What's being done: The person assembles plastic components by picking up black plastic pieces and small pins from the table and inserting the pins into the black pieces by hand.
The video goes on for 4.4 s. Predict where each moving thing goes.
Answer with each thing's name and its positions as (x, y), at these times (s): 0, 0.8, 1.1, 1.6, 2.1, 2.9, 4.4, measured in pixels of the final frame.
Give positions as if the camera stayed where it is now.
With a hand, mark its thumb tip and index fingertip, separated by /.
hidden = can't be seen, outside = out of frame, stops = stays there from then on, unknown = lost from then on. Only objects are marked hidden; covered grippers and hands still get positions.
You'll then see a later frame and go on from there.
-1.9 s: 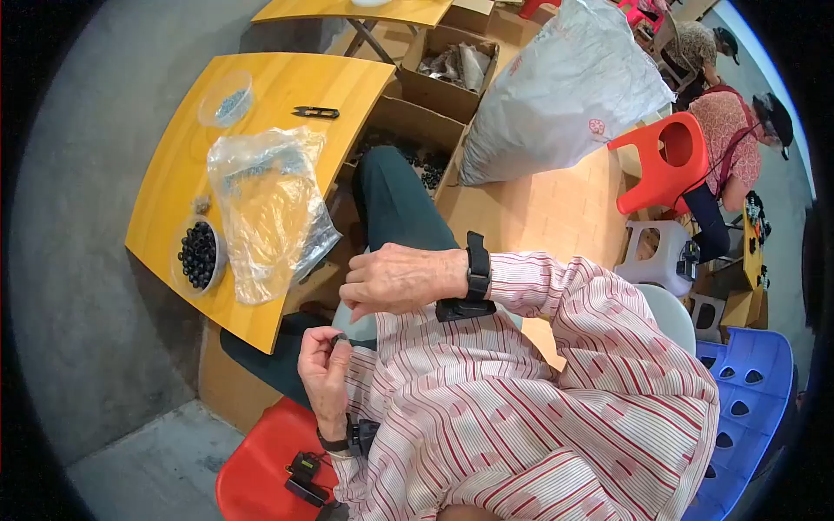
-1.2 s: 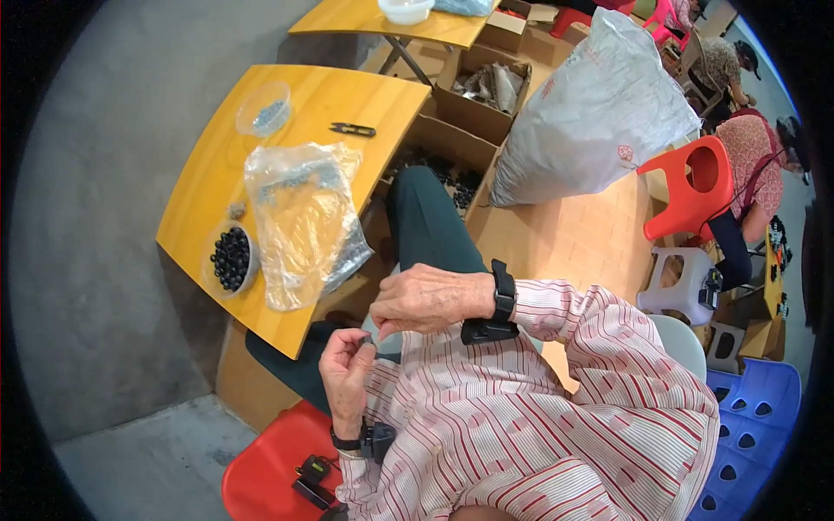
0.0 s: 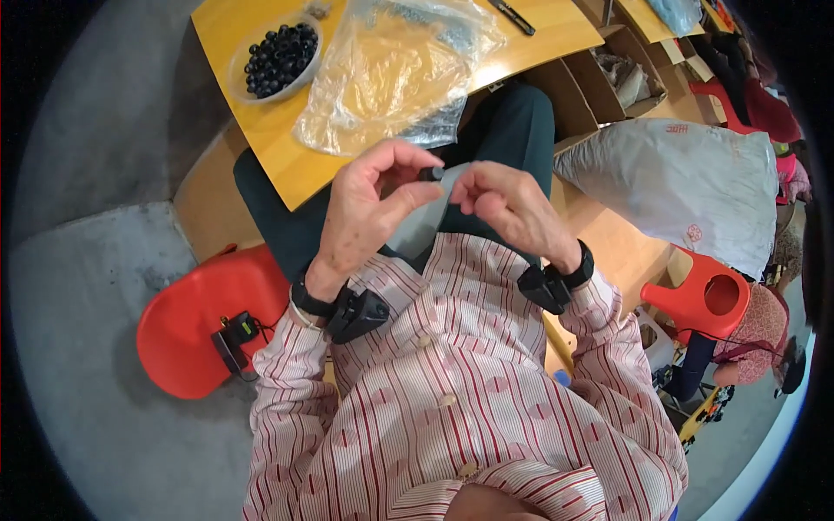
small black plastic piece: (431, 173) (429, 183) (424, 190) (442, 216) (430, 184) (428, 194) hidden
left hand: (435, 193)/(433, 171) (419, 194)/(427, 168) (411, 197)/(422, 176) (437, 222)/(437, 208) (430, 193)/(427, 175) (427, 204)/(422, 187) (433, 282)/(451, 272)
right hand: (465, 205)/(465, 199) (456, 173)/(403, 179) (434, 189)/(404, 191) (475, 194)/(487, 195) (465, 180)/(477, 183) (451, 254)/(461, 232) (436, 298)/(453, 270)

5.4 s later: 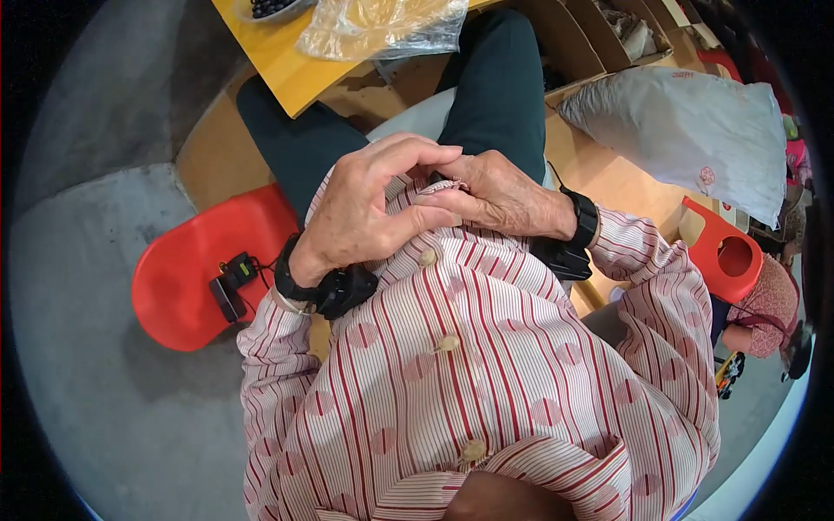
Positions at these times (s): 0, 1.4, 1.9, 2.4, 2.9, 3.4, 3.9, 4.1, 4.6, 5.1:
small black plastic piece: hidden (424, 182) (435, 193) (442, 201) (441, 203) (439, 202) (438, 196) (436, 199) (436, 206) (437, 206)
left hand: (451, 225)/(451, 154) (418, 168)/(416, 158) (429, 178)/(425, 147) (442, 183)/(437, 150) (431, 190)/(440, 158) (439, 189)/(439, 155) (437, 237)/(440, 168) (436, 243)/(444, 169) (437, 232)/(441, 183) (424, 218)/(446, 179)
right hand: (429, 206)/(417, 184) (434, 213)/(454, 185) (435, 217)/(452, 173) (438, 217)/(449, 178) (436, 225)/(445, 180) (432, 217)/(451, 177) (435, 220)/(452, 187) (433, 223)/(450, 192) (429, 233)/(456, 201) (426, 232)/(455, 200)

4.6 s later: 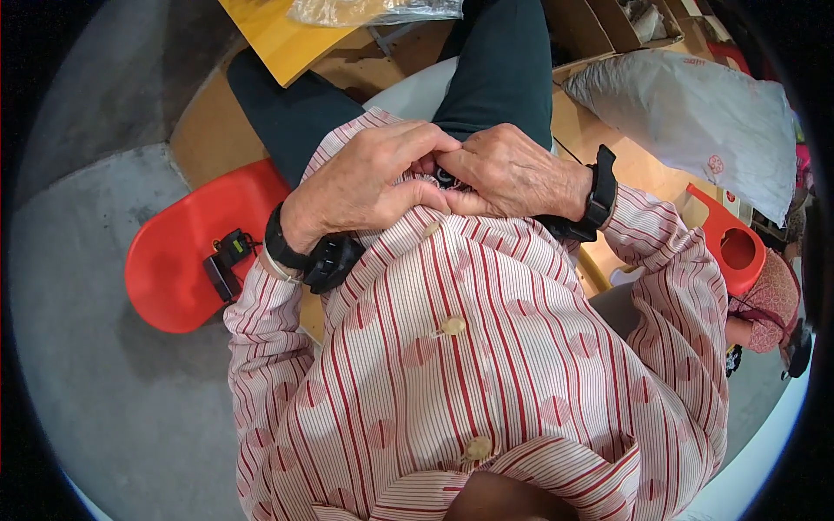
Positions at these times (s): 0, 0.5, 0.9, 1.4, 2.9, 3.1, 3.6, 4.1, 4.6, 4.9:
small black plastic piece: (444, 177) (445, 178) (444, 171) (451, 170) hidden (449, 107) (435, 103) stops
left hand: (445, 205)/(450, 153) (431, 190)/(455, 149) (438, 185)/(456, 145) (443, 156)/(459, 128) (440, 106)/(433, 97) (433, 104)/(428, 93) (419, 104)/(405, 84) (424, 105)/(416, 90) stops
right hand: (436, 205)/(465, 173) (432, 205)/(463, 173) (436, 199)/(464, 170) (440, 191)/(462, 155) (442, 137)/(455, 84) (446, 136)/(457, 86) (450, 97)/(449, 87) (449, 106)/(455, 93) (436, 121)/(465, 89) (442, 125)/(457, 97)

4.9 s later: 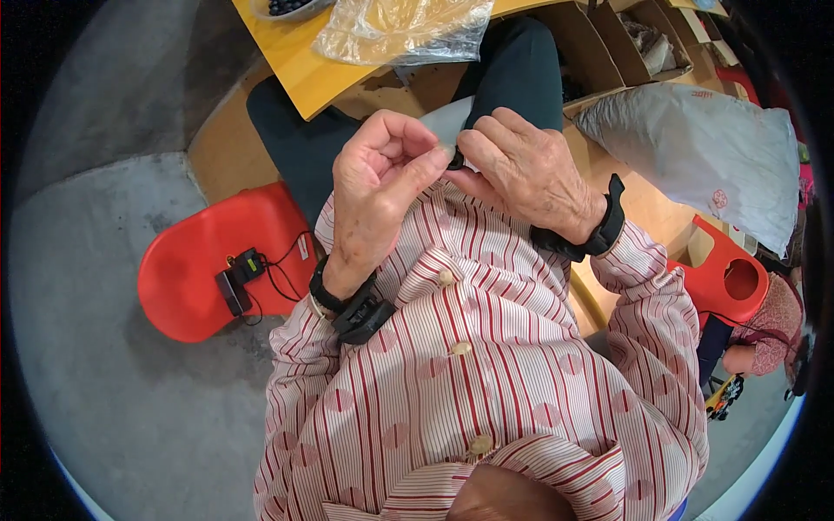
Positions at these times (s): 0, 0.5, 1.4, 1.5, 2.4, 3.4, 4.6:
left hand: (442, 154)/(430, 138) (445, 148)/(439, 134) (408, 137)/(406, 129) (392, 136)/(390, 130) outside outside (399, 26)/(391, 20)
right hand: (455, 175)/(470, 150) (457, 183)/(466, 155) (532, 76)/(556, 71) (567, 48)/(589, 51) (486, 72)/(491, 63) (519, 62)/(515, 45) outside

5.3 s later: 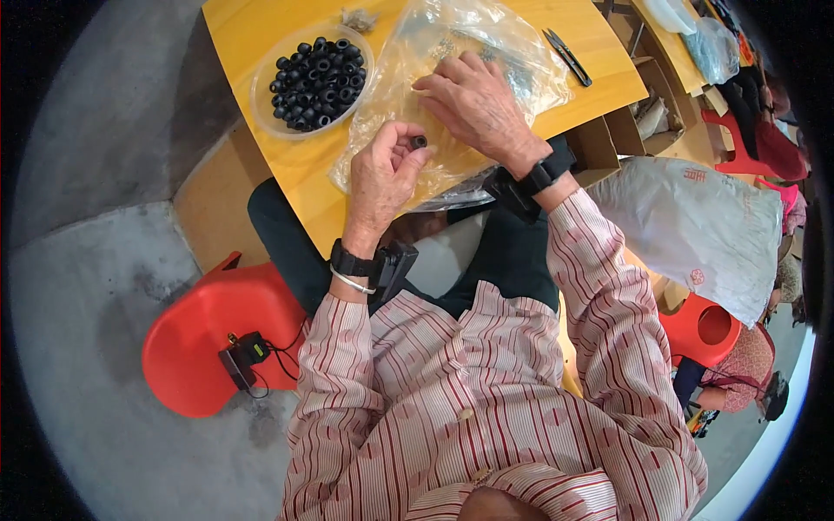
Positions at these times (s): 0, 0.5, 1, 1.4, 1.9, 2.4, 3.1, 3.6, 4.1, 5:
small black plastic piece: (418, 142) (419, 140) (424, 145) (426, 145) (424, 146) (421, 153) (418, 162) (422, 163) (426, 167) (426, 170)
small metal pin: hidden (424, 100) (431, 111) (421, 134) (425, 143) (423, 151) (420, 161) (424, 162) (429, 166) (428, 169)
left hand: (427, 150)/(418, 136) (426, 149)/(416, 134) (431, 152)/(419, 147) (434, 153)/(420, 147) (431, 152)/(420, 146) (428, 151)/(423, 146) (417, 173)/(414, 157) (423, 173)/(416, 159) (425, 178)/(416, 163) (426, 179)/(420, 164)
right hand: (432, 102)/(426, 89) (433, 109)/(434, 99) (442, 120)/(438, 113) (435, 138)/(428, 132) (435, 149)/(422, 132) (446, 158)/(428, 139) (453, 139)/(429, 126) (374, 90)/(355, 87) (313, 111)/(300, 106) (323, 120)/(313, 113)

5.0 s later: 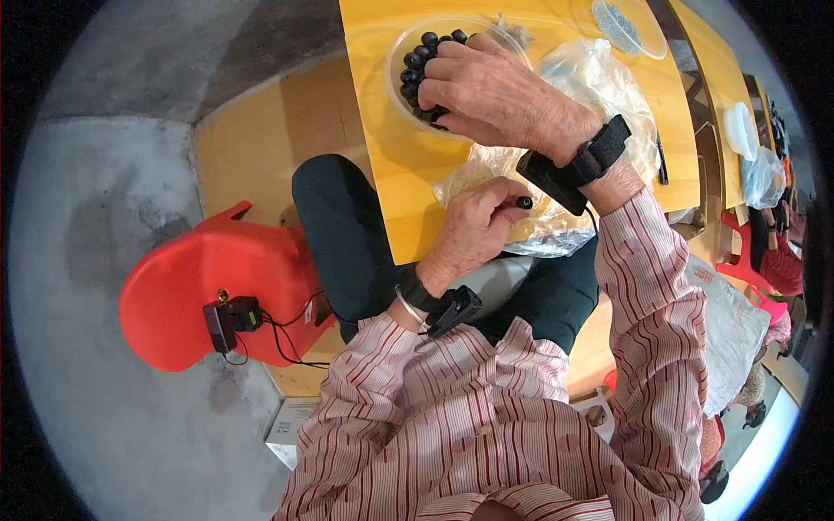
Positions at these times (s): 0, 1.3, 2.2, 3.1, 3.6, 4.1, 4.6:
small black plastic piece: (524, 203) (524, 202) (523, 203) (521, 203) (522, 198) (512, 189) (514, 195)
small black plastic piece: hidden hidden hidden hidden (434, 83) (550, 158) (586, 212)
small metal pin: (526, 203) (526, 202) (526, 203) (524, 203) (524, 198) (513, 189) (515, 194)
left hand: (521, 212)/(521, 196) (521, 213)/(519, 197) (519, 212)/(520, 196) (516, 210)/(519, 195) (519, 209)/(516, 192) (512, 197)/(512, 181) (512, 206)/(512, 191)
right hand: (447, 113)/(440, 101) (451, 97)/(449, 91) (447, 113)/(440, 104) (438, 102)/(431, 92) (443, 95)/(442, 78) (564, 167)/(545, 161) (594, 223)/(581, 206)

